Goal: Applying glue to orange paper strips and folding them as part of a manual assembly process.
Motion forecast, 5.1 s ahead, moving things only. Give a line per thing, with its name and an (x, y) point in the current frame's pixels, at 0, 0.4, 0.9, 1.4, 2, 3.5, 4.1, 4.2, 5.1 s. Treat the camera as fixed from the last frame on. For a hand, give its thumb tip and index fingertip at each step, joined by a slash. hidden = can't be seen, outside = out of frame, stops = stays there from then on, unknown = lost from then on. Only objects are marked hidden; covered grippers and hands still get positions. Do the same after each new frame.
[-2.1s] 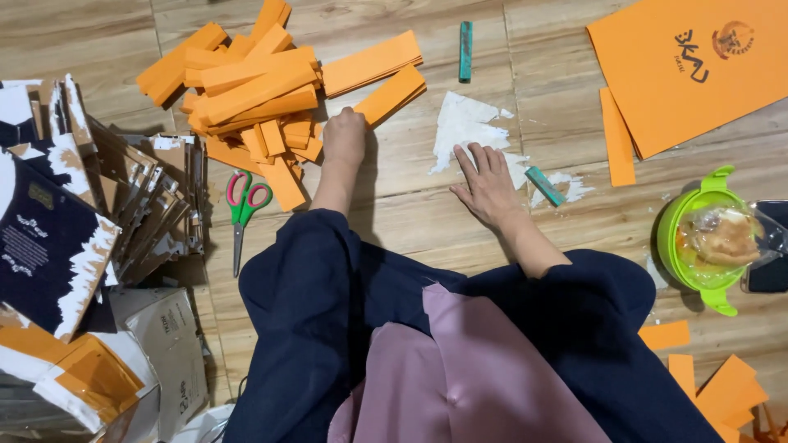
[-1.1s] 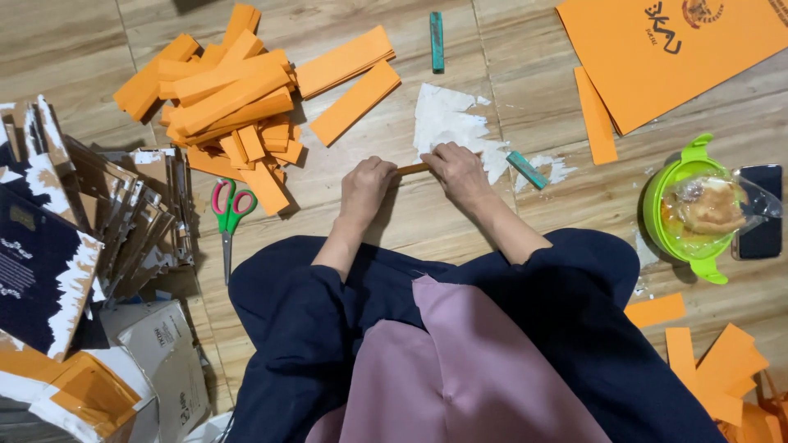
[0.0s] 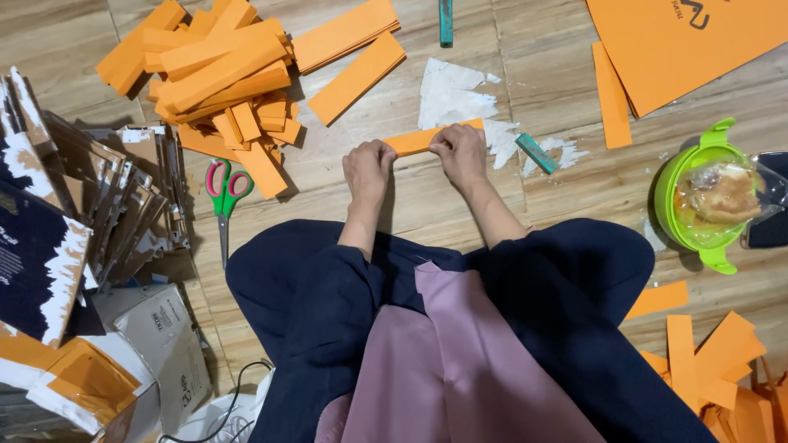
orange paper strip: (431, 138) (428, 133) (427, 136) (429, 136) (429, 133) (430, 136) (430, 133) (431, 132) (420, 122)
left hand: (395, 154)/(391, 159) (392, 151)/(387, 154) (392, 154)/(384, 154) (457, 190)/(454, 141) (459, 181)/(452, 133) (392, 157)/(386, 159) (407, 140)/(417, 121) (456, 173)/(441, 136) (384, 106)/(406, 70)
right hand: (428, 148)/(436, 148) (430, 145)/(433, 141) (430, 145)/(436, 139) (453, 143)/(457, 139) (475, 131)/(475, 129) (426, 181)/(452, 134) (428, 180)/(453, 133) (441, 174)/(453, 132) (445, 158)/(443, 153)

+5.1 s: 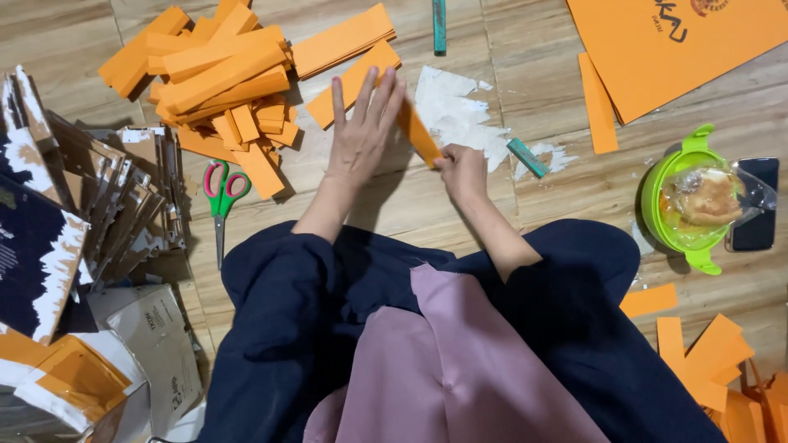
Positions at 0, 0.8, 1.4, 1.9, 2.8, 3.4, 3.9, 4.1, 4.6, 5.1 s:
orange paper strip: (415, 129) (418, 131) (417, 130) (420, 131) (418, 128) (420, 127) (400, 149) (216, 71) stops
teal creasing block: (527, 158) (530, 165) (455, 157) (432, 65) (444, 171) (447, 174) (507, 142) (517, 155) stops
left hand: (380, 113)/(401, 78) (430, 160)/(425, 116) (425, 179)/(415, 110) (426, 182)/(414, 110) (424, 179)/(414, 106) (423, 174)/(418, 102) (405, 144)/(407, 145) (326, 84)/(338, 59) (329, 113)/(327, 105) (330, 119)/(322, 105)
right hand: (439, 163)/(437, 159) (481, 150)/(506, 128) (431, 161)/(430, 159) (429, 71)/(427, 68) (439, 177)/(443, 170) (445, 179)/(446, 171) (501, 147)/(517, 113) (463, 153)/(472, 113) (419, 183)/(424, 135) (417, 183)/(421, 136)

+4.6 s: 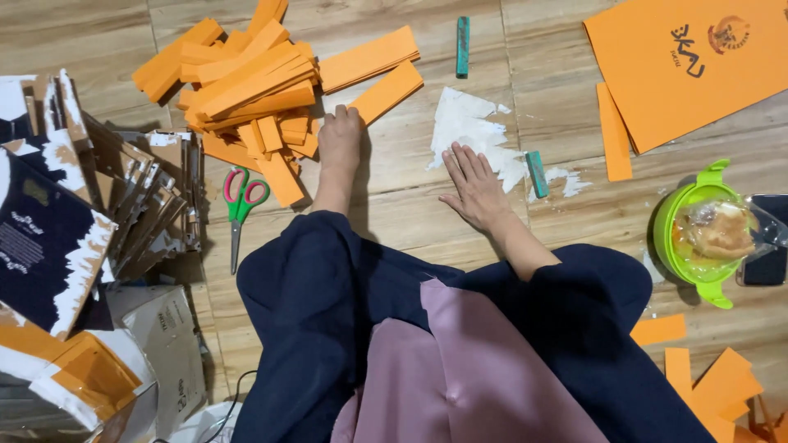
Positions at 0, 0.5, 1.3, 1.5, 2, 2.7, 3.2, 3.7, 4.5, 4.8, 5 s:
orange paper strip: (380, 96) (379, 98) (377, 91) (373, 92) (380, 87) (426, 169) (438, 167) (435, 164) stops
left hand: (352, 126)/(351, 119) (352, 132)/(346, 119) (347, 128)/(350, 122) (345, 126)/(347, 120) (352, 122)/(353, 122) (406, 169)/(409, 168) (405, 175)/(397, 181) (403, 181)/(399, 183) (397, 172)/(392, 173) (397, 172)/(384, 142) (460, 202)/(453, 155)

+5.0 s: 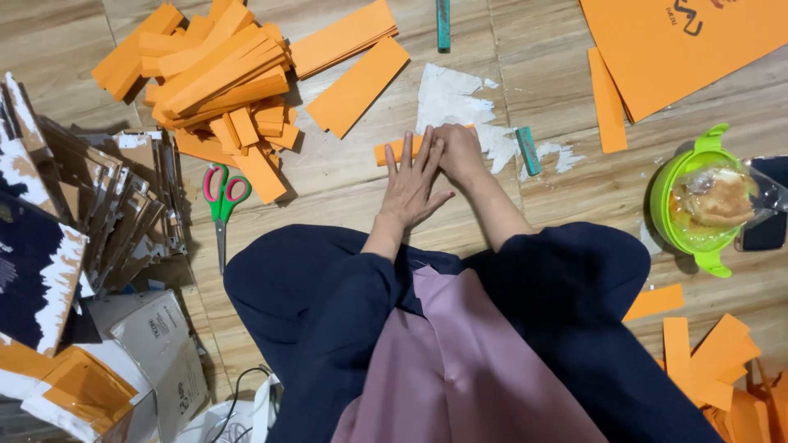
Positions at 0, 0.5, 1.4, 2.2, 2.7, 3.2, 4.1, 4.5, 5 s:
orange paper strip: (425, 145) (427, 147) (427, 144) (430, 142) (430, 144) (417, 127) (427, 134) stops
teal creasing block: (527, 150) (527, 150) (527, 150) (527, 150) (527, 150) (527, 150) (518, 142) (443, 172) (439, 73)
left hand: (451, 190)/(442, 142) (459, 195)/(451, 147) (461, 189)/(451, 142) (441, 192)/(427, 143) (396, 165)/(394, 142) (385, 110)/(392, 80) (433, 168)/(435, 121) (430, 181)/(422, 114) (428, 182)/(421, 114)
right hand: (429, 151)/(433, 149) (467, 149)/(469, 147) (469, 144)/(471, 142) (428, 178)/(462, 139) (438, 177)/(465, 140) (449, 162)/(448, 163) (509, 147)/(518, 137) (442, 170)/(440, 167) (437, 77)/(434, 71)

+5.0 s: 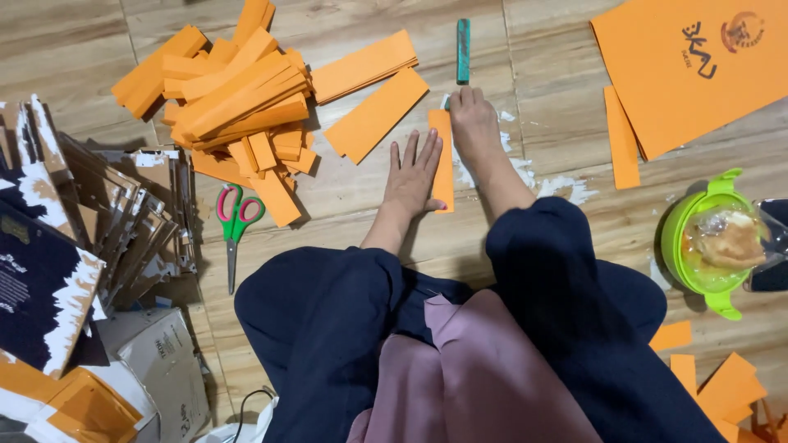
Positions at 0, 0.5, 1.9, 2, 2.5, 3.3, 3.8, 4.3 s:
orange paper strip: (442, 160) (443, 158) (453, 199) (452, 200) (450, 204) (457, 193) (455, 187) (452, 178)
teal creasing block: (461, 102) (458, 186) hidden hidden hidden (529, 186) (545, 209) (545, 209)
left hand: (444, 207)/(439, 141) (441, 209)/(439, 137) (403, 215)/(399, 193) (397, 218)/(392, 193) (394, 219)/(384, 196) (393, 224)/(400, 209) (410, 204)/(407, 198) (410, 198)/(407, 198)
right hand: (457, 106)/(455, 100) (461, 190)/(461, 186) (509, 189)/(507, 179) (509, 190)/(506, 179) (510, 197)/(508, 185) (523, 185)/(525, 173) (471, 196)/(471, 190) (435, 193)/(443, 189)

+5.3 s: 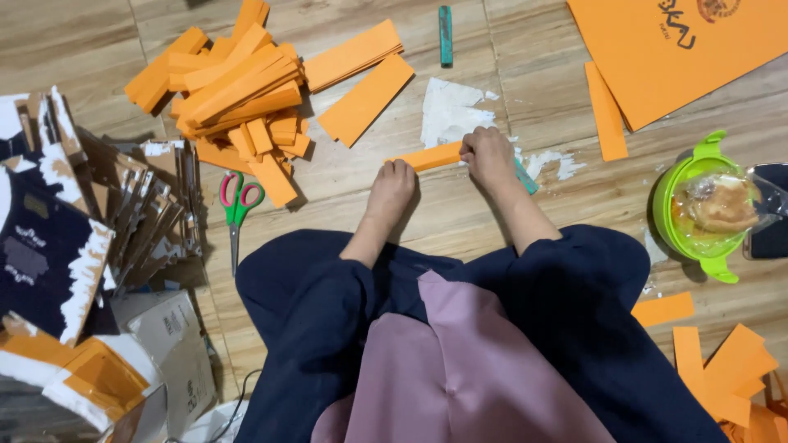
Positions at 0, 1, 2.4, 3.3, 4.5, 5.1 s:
orange paper strip: (435, 156) (390, 125) (239, 32) stops
orange paper strip: hidden (368, 101) (375, 99) (414, 151) (429, 146) (422, 150)
left hand: (404, 171)/(403, 166) (368, 179)/(366, 176) (357, 126)/(350, 112) (397, 138)/(392, 132) (361, 140)/(381, 169) (392, 163)/(389, 147)
right hand: (463, 156)/(466, 155) (449, 175)/(457, 166) (429, 164)/(428, 150) (436, 147)/(428, 150) (429, 146)/(433, 149) (456, 155)/(463, 137)

